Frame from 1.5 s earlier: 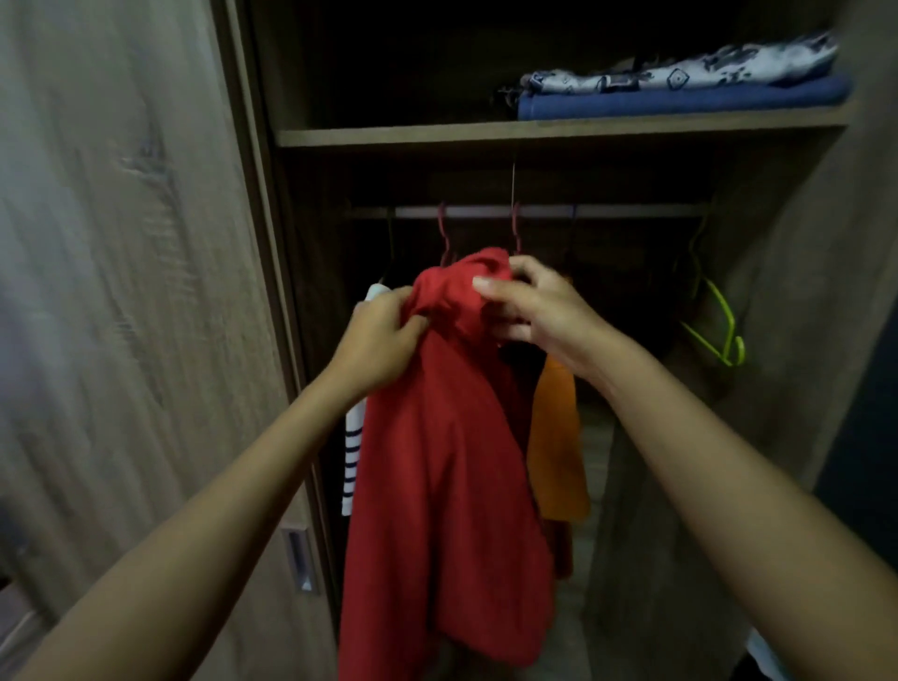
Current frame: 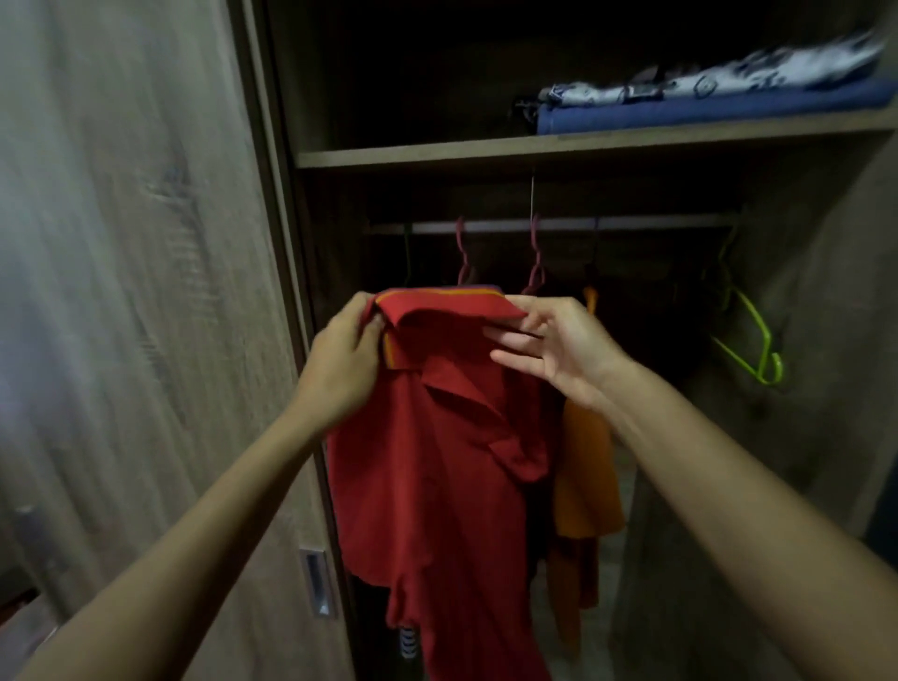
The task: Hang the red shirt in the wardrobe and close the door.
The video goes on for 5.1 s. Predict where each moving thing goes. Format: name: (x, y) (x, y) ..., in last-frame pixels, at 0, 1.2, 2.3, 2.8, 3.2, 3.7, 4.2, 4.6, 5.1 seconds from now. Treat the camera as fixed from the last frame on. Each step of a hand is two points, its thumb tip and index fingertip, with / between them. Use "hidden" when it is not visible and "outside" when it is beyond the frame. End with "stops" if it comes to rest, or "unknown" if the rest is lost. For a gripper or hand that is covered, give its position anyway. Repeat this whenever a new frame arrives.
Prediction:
red polo shirt: (446, 470) (452, 417) (470, 416) (478, 448) (450, 460) (444, 480) (433, 513) (479, 523) (500, 521)
lime green plastic hanger: (744, 320) hidden (644, 268) (601, 283) (645, 234) (515, 346) (472, 417) (513, 361) (552, 358)
left hand: (381, 314)/(394, 318) (506, 264)/(473, 285) (530, 271)/(501, 289) (531, 261)/(500, 279) (492, 252)/(466, 286) (391, 239)/(409, 266) (411, 268)/(401, 285) (426, 389)/(422, 379) (471, 376)/(446, 397)
right hand: (521, 331)/(490, 306) (681, 274)/(703, 258) (664, 220)/(660, 236) (636, 222)/(644, 262) (665, 242)/(661, 253) (597, 313)/(581, 338) (468, 368)/(482, 377) (518, 286)/(534, 310) (540, 280)/(551, 299)

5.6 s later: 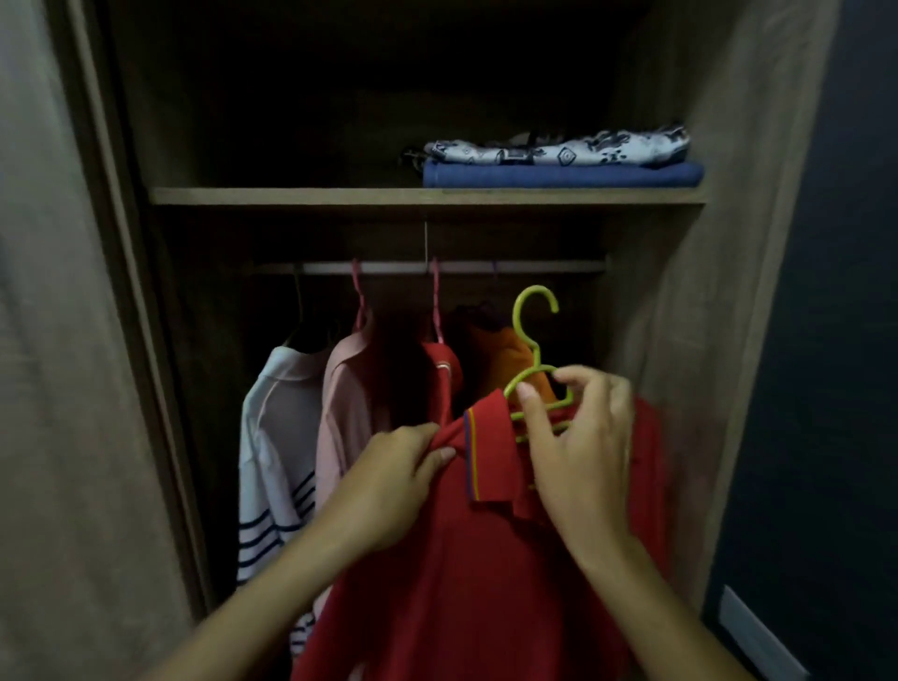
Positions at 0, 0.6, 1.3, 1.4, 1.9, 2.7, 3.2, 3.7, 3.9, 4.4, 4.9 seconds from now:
red polo shirt: (484, 562) (590, 485) (551, 452) (551, 459) (553, 488) (563, 483) (563, 483) (563, 483) (563, 483) (563, 483) hidden
lime green plastic hanger: (536, 386) (625, 348) (543, 296) (543, 300) (544, 310) (544, 310) (544, 310) (544, 310) (544, 310) hidden hidden
wooden sliding wardrobe door: (63, 393) (63, 393) (63, 393) (63, 393) (63, 393) (63, 393) outside outside outside (92, 364) (357, 346)
left hand: (457, 443)/(451, 465) (550, 397)/(568, 386) (482, 400)/(473, 333) (478, 401)/(470, 335) (464, 410)/(457, 343) (185, 395)/(199, 334) (38, 377)/(10, 317) (78, 387)/(33, 327) (121, 385)/(80, 323) (323, 386)/(301, 323) (519, 410)/(517, 332)
right hand: (521, 388)/(546, 380) (597, 414)/(582, 394) (545, 331)/(537, 335) (547, 341)/(538, 343) (563, 405)/(579, 343) (293, 451)/(336, 385) (81, 498)/(99, 431) (104, 499)/(118, 434) (148, 498)/(161, 431) (314, 486)/(367, 428) (512, 470)/(566, 420)

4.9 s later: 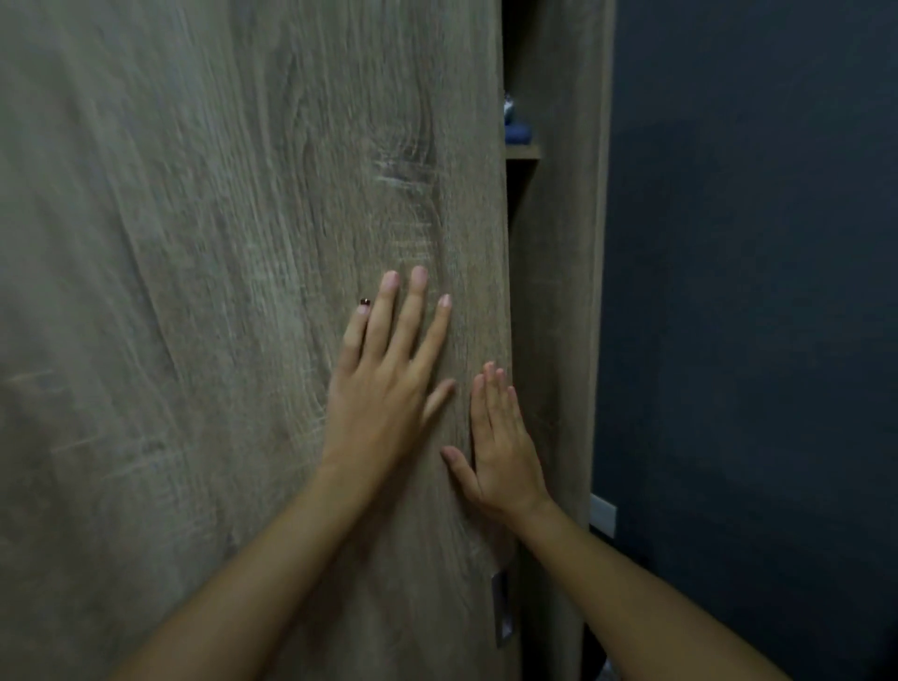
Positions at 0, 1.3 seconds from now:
wooden sliding wardrobe door: (253, 344) (481, 369)
left hand: (448, 370)/(434, 291) (528, 354)/(516, 281)
right hand: (444, 435)/(482, 369) (514, 419)/(551, 348)

